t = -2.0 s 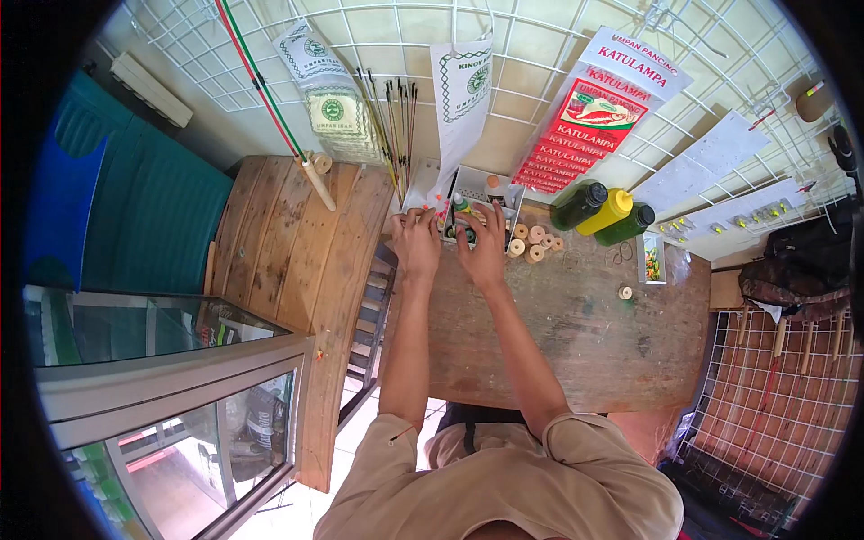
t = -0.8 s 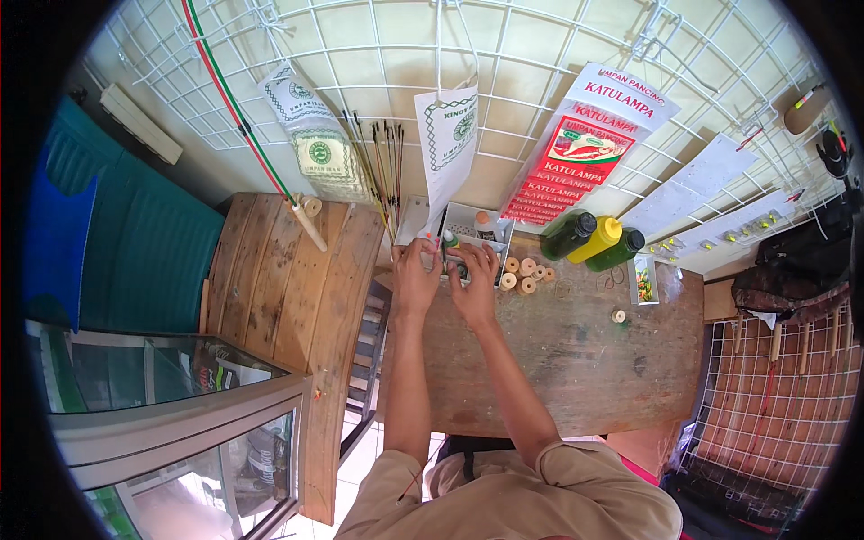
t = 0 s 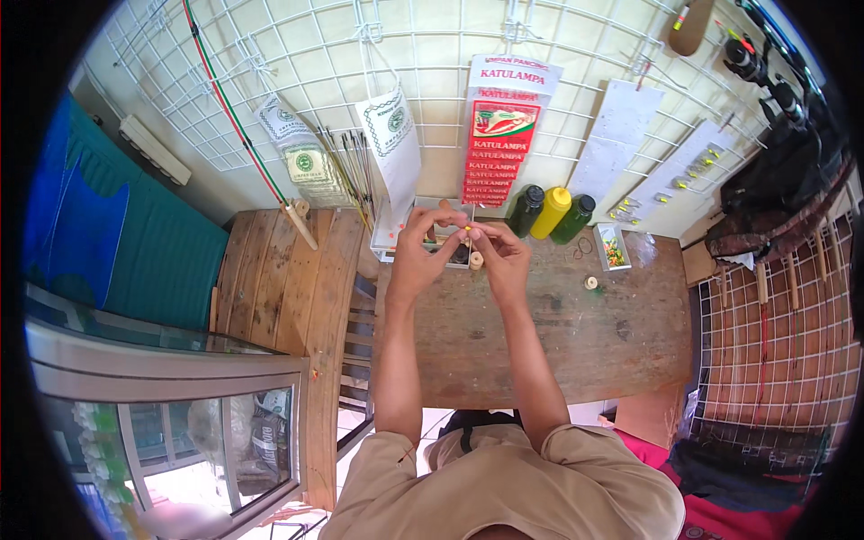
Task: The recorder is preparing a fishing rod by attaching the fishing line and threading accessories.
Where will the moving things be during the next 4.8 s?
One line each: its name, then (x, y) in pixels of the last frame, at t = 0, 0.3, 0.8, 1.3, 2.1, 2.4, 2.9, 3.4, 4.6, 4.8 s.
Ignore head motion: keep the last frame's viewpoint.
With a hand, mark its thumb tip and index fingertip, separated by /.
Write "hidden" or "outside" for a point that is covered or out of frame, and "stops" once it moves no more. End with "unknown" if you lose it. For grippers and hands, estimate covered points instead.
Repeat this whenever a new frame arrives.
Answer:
small yellow bead: (467, 229) (498, 233) (518, 218) (493, 208) (454, 234) (434, 245) (474, 230) (507, 237) (533, 305) (525, 292)
thin fishing line with red and black section: (405, 455) hidden hidden hidden (429, 394) (433, 394) (471, 348) (507, 334) (515, 373) (509, 362)
left hand: (463, 235)/(459, 220) (491, 239)/(496, 225) (520, 228)/(515, 218) (495, 213)/(488, 205) (455, 239)/(449, 230) (435, 251)/(428, 243) (475, 234)/(468, 229) (508, 243)/(503, 236) (530, 314)/(530, 304) (521, 298)/(521, 289)
right hand: (472, 234)/(470, 224) (504, 238)/(503, 227) (515, 347)/(509, 320) (524, 311)/(519, 296) (505, 337)/(501, 329) (494, 344)/(490, 336) (479, 393)/(480, 373) (506, 344)/(510, 336) (535, 298)/(535, 286) (526, 319)/(534, 306)

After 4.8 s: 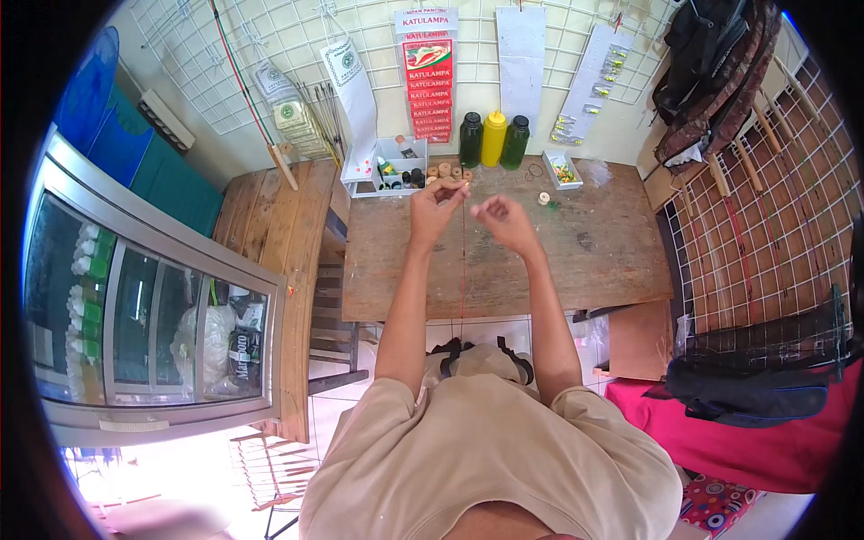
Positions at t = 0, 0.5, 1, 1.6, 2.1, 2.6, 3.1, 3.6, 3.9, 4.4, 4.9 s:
small yellow bead: (466, 186) (461, 180) (456, 180) (462, 181) (458, 179) (461, 175) (456, 173) stops
right hand: (471, 211)/(480, 205) (470, 248)/(468, 240) (476, 207)/(471, 208) (484, 164)/(480, 164) (479, 151)/(476, 146) (469, 153)/(471, 148) (493, 140)/(496, 138) (488, 149)/(490, 141) (478, 160)/(474, 148) (478, 168)/(474, 162) (476, 178)/(475, 171)

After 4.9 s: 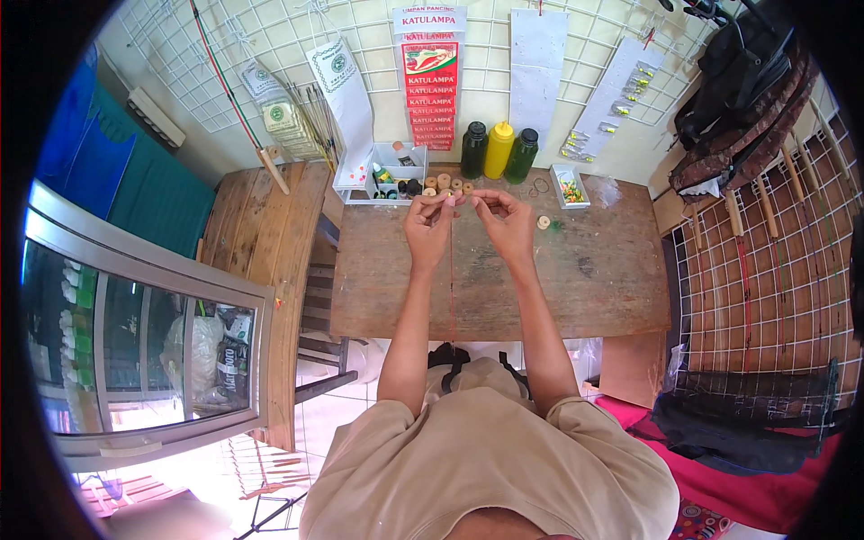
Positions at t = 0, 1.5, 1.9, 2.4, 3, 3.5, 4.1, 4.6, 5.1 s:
small yellow bead: (451, 196) (453, 197) (452, 198) (449, 198) (448, 195) (445, 191) (444, 178) (445, 182) (445, 173)
left hand: (450, 200)/(445, 199) (452, 203)/(448, 201) (452, 204)/(446, 202) (451, 205)/(443, 205) (450, 202)/(444, 201) (443, 196)/(438, 198) (444, 184)/(437, 187) (443, 187)/(438, 188) (445, 180)/(439, 179)
right hand: (476, 201)/(475, 192) (476, 205)/(477, 197) (467, 210)/(471, 209) unknown

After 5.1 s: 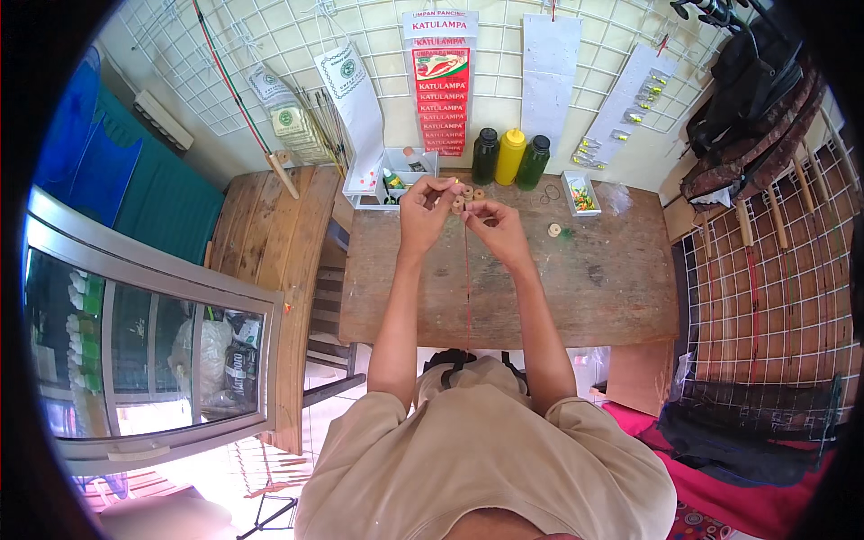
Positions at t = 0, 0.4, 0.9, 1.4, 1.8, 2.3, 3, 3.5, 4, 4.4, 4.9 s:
small yellow bead: (455, 181) (444, 144) (434, 114) (442, 101) (454, 108) (481, 128) (506, 153) (507, 174) (512, 184) (514, 192) (522, 200)
thin fishing line with red and black section: (468, 297) (472, 296) (473, 294) (483, 294) (518, 294) (541, 303) (550, 305) (557, 314) (559, 319) (562, 324) (570, 325)
left hand: (455, 188)/(449, 188) (446, 152)/(437, 151) (437, 121)/(429, 121) (444, 108)/(438, 108) (457, 117)/(448, 115) (478, 138)/(471, 133) (504, 165)/(498, 159) (505, 184)/(496, 168) (508, 194)/(500, 177) (510, 203)/(501, 187) (517, 210)/(513, 195)
right hand: (462, 215)/(462, 208) (470, 208)/(464, 192) (466, 202)/(460, 188) (470, 187)/(463, 177) (483, 174)/(479, 157) (491, 152)/(494, 127) (519, 166)/(518, 153) (526, 188)/(528, 175) (527, 191)/(530, 180) (530, 202)/(532, 191) (537, 209)/(538, 198)

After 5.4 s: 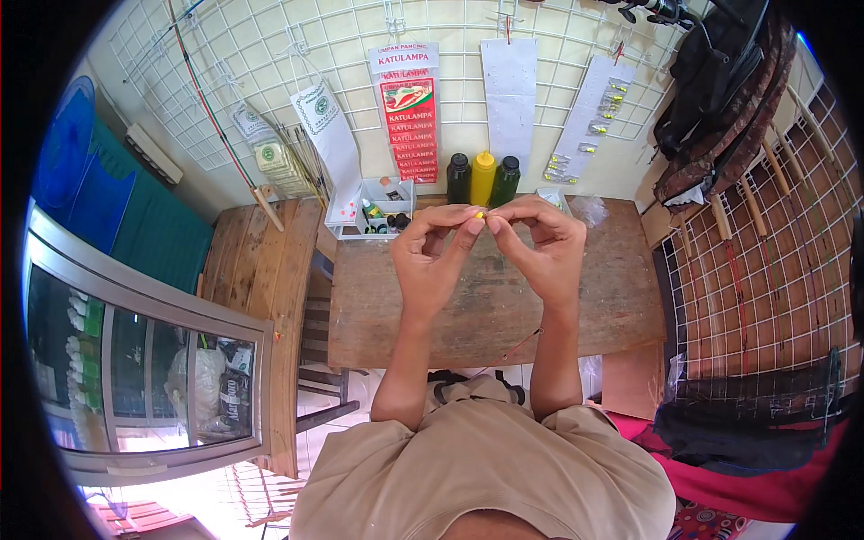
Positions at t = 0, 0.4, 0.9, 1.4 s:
right hand: (493, 224)/(493, 213) (491, 219)/(491, 210) (487, 214)/(487, 204) (487, 211)/(483, 198)

